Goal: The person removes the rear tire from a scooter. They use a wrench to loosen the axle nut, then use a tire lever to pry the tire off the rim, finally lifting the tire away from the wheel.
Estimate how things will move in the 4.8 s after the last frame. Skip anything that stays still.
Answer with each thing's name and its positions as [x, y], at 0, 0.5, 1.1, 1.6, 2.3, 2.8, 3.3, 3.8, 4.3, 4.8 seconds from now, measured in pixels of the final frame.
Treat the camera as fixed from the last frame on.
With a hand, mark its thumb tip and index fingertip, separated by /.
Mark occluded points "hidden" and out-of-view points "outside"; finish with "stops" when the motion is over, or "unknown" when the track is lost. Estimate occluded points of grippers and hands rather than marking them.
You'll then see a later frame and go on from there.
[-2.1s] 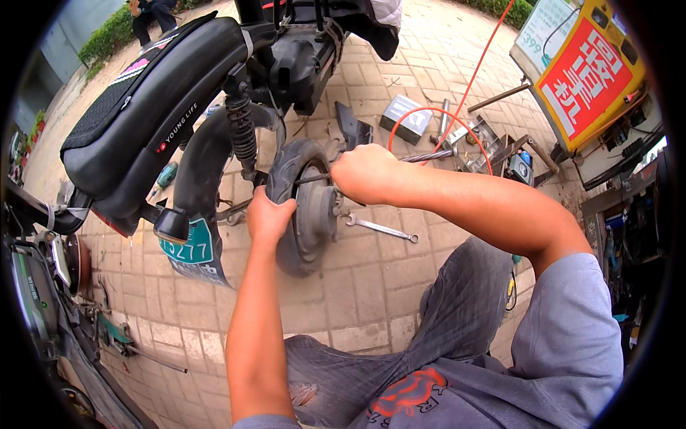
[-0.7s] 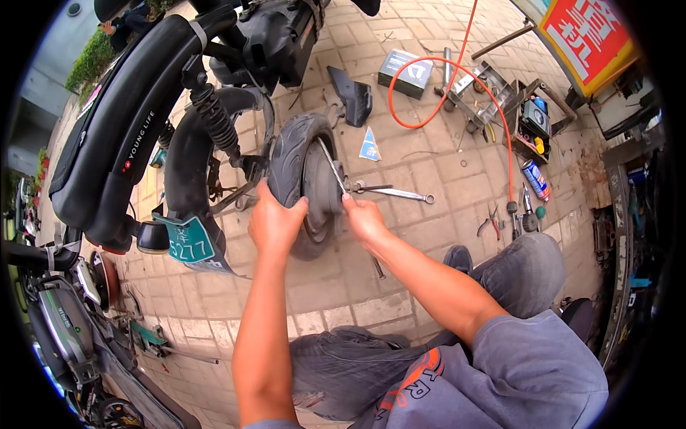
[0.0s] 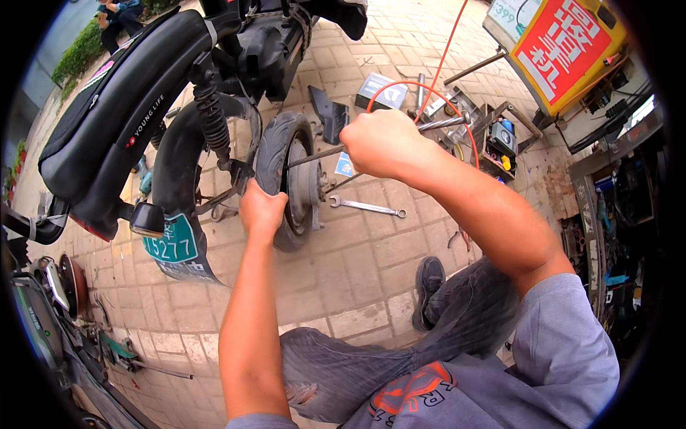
black rubber scooter tire: [281, 177] [276, 181] [275, 178] [283, 177] [276, 182] [271, 181] [278, 185] [276, 198] [273, 188] [274, 184]
wheel rim with hub motor: [302, 182] [295, 189] [294, 181] [303, 180] [297, 184] [295, 183] [300, 187] [297, 198] [294, 193] [295, 186]
long twisted steel tire lever: [375, 140] [354, 162] [356, 178] [359, 170] [359, 169] [306, 214] [391, 157] [340, 101] [343, 151] [346, 207]
left hand: [280, 195]/[258, 186] [274, 198]/[258, 187] [272, 199]/[258, 187] [284, 204]/[265, 188] [277, 205]/[259, 191] [282, 216]/[252, 203] [276, 199]/[248, 191] [269, 198]/[250, 189] [266, 199]/[251, 189] [275, 197]/[260, 187]
right hand: [357, 152]/[363, 150] [333, 185]/[334, 177] [338, 183]/[353, 181] [348, 173]/[360, 168] [343, 169]/[356, 172] [308, 216]/[307, 234] [372, 162]/[383, 163] [325, 155]/[323, 149] [330, 182]/[328, 177] [340, 210]/[354, 211]

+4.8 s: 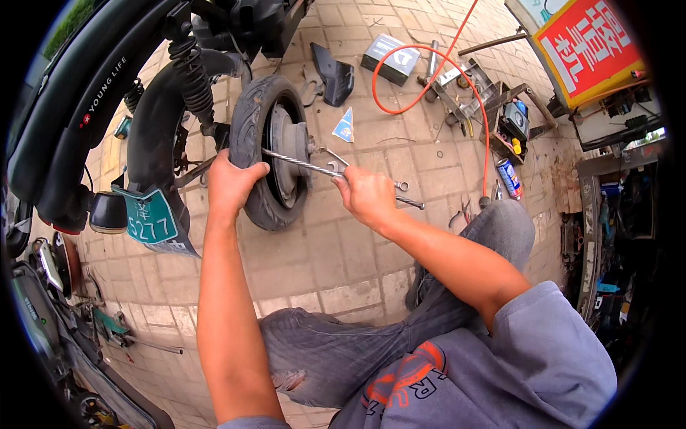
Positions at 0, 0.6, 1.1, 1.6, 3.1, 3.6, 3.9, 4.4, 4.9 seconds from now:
wheel rim with hub motor: [286, 152] [298, 147] [293, 141] [290, 142] [285, 141] [298, 142] [288, 147] [281, 147] [281, 149]
long twisted steel tire lever: [343, 178] [290, 203] [305, 207] [379, 110] [328, 200] [283, 228] [302, 268] [290, 270] [325, 230]
left hand: [263, 165]/[247, 153] [274, 165]/[239, 139] [270, 176]/[241, 168] [271, 156]/[237, 151] [264, 178]/[230, 162] [278, 180]/[234, 155] [273, 200]/[232, 181] [267, 202]/[235, 184] [263, 209]/[232, 186]
right hand: [336, 180]/[352, 182] [287, 207]/[292, 218] [302, 189]/[301, 214] [354, 124]/[369, 122] [327, 206]/[337, 205] [278, 237]/[275, 246] [304, 272]/[301, 278] [290, 273]/[284, 286] [320, 231]/[328, 241]

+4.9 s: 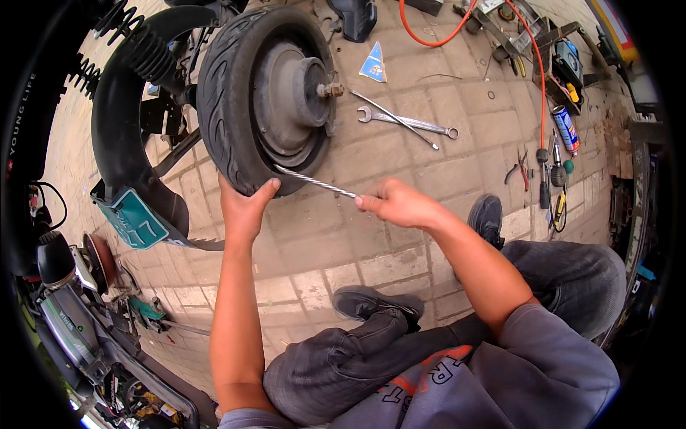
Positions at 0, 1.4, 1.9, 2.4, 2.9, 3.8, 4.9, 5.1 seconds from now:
black rubber scooter tire: [257, 102] [299, 112] [321, 141] [335, 170] [331, 169] [318, 134] [323, 146] [326, 162]
wheel rim with hub motor: [292, 101] [331, 135] [316, 148] [303, 160] [295, 161] [288, 119] [295, 134] [301, 145]
long twisted steel tire lever: [359, 197] outside outside [262, 0] [220, 34] [460, 10] outside outside
left hand: [277, 179]/[239, 155] [317, 152]/[248, 104] [319, 215]/[267, 161] [364, 235]/[322, 195] [372, 212]/[326, 164] [343, 177]/[300, 132] [349, 191]/[311, 157] [358, 202]/[320, 169]
right hand: [353, 201]/[363, 210] outside outside outside [191, 27]/[241, 29] outside/[447, 41] outside outside

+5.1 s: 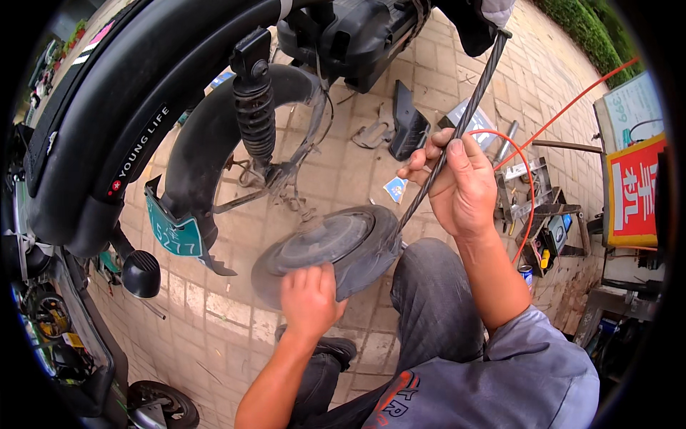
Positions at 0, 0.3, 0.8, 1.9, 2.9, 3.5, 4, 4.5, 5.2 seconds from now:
black rubber scooter tire: [334, 261] [336, 264] [333, 260] [337, 253] [343, 257] [337, 251] [335, 181] [355, 195] [366, 212]
wheel rim with hub motor: [324, 240] [322, 244] [318, 239] [319, 234] [325, 241] [318, 236] [339, 205] [365, 220] [374, 238]
long twisted steel tire lever: [452, 139] [431, 163] [452, 213] [386, 143] [423, 142] [446, 98] [400, 145] [411, 148] [484, 153]
left hand: [341, 294]/[330, 267] [344, 299]/[332, 273] [342, 297]/[333, 266] [339, 287]/[332, 261] [345, 294]/[339, 272] [342, 286]/[332, 262] [313, 214]/[283, 172] [338, 245]/[306, 214] [342, 251]/[317, 214]
right hand: [460, 130]/[440, 130] [421, 161]/[408, 165] [444, 184]/[445, 228] [367, 116]/[385, 138] [394, 129]/[418, 165] [431, 67]/[446, 106] [394, 141]/[393, 144] [401, 145]/[396, 150] [486, 132]/[480, 140]

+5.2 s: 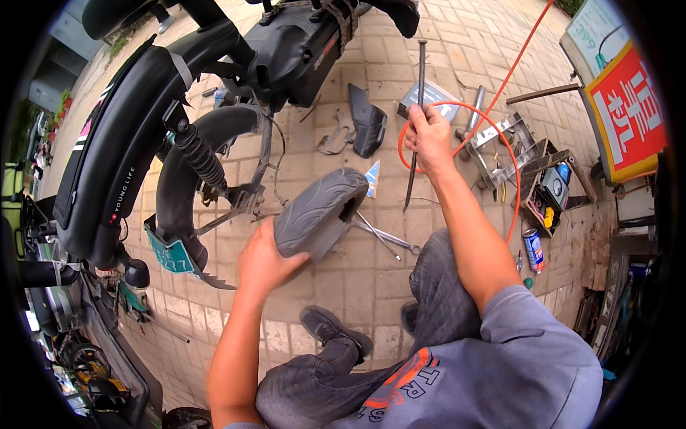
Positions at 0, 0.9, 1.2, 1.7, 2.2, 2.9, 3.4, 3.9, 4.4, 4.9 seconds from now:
black rubber scooter tire: [316, 212] [321, 221] [323, 227] [320, 211] [319, 209] [318, 221] [328, 221] [335, 222] [340, 232] [331, 256]
wheel rim with hub motor: [332, 234] [304, 210] [304, 203] [305, 193] [308, 186] [293, 192] [307, 183] [307, 183] [307, 183] [303, 217]
long twisted steel tire lever: [417, 127] [320, 144] [313, 143] [303, 107] [432, 141] [393, 252] [393, 246] [418, 201] [422, 219] [422, 219]
left hand: [301, 250]/[274, 223] [306, 264]/[285, 229] [312, 267]/[291, 229] [315, 248]/[286, 214] [322, 236]/[287, 209] [321, 251]/[290, 225] [323, 262]/[294, 232] [317, 265]/[291, 238] [325, 275]/[304, 240] [342, 297]/[336, 258]
right hand: [411, 105]/[409, 115] [307, 113]/[304, 131] [297, 116]/[297, 135] [267, 51]/[269, 93] [427, 145]/[470, 116] [392, 287]/[405, 301] [399, 282]/[411, 290] [432, 220]/[452, 232] [362, 182]/[359, 140] [329, 211]/[316, 190]

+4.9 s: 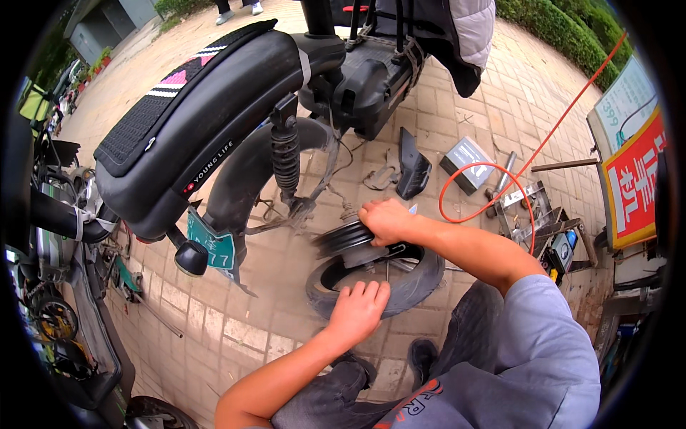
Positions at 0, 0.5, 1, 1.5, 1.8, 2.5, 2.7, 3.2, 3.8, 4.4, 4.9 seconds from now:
black rubber scooter tire: [375, 281] [368, 299] [325, 338] [339, 406] hidden hidden hidden hidden hidden [134, 416] [155, 399]
wheel rim with hub motor: [352, 240] [350, 230] [364, 238] [370, 239] stops
left hand: [375, 321]/[382, 284] [371, 327]/[381, 298] [326, 385]/[336, 353] outside unknown
right hand: [376, 240]/[368, 219] [371, 222]/[364, 199] [374, 234]/[370, 213] [463, 298]/[472, 285] outside/[477, 396] unknown

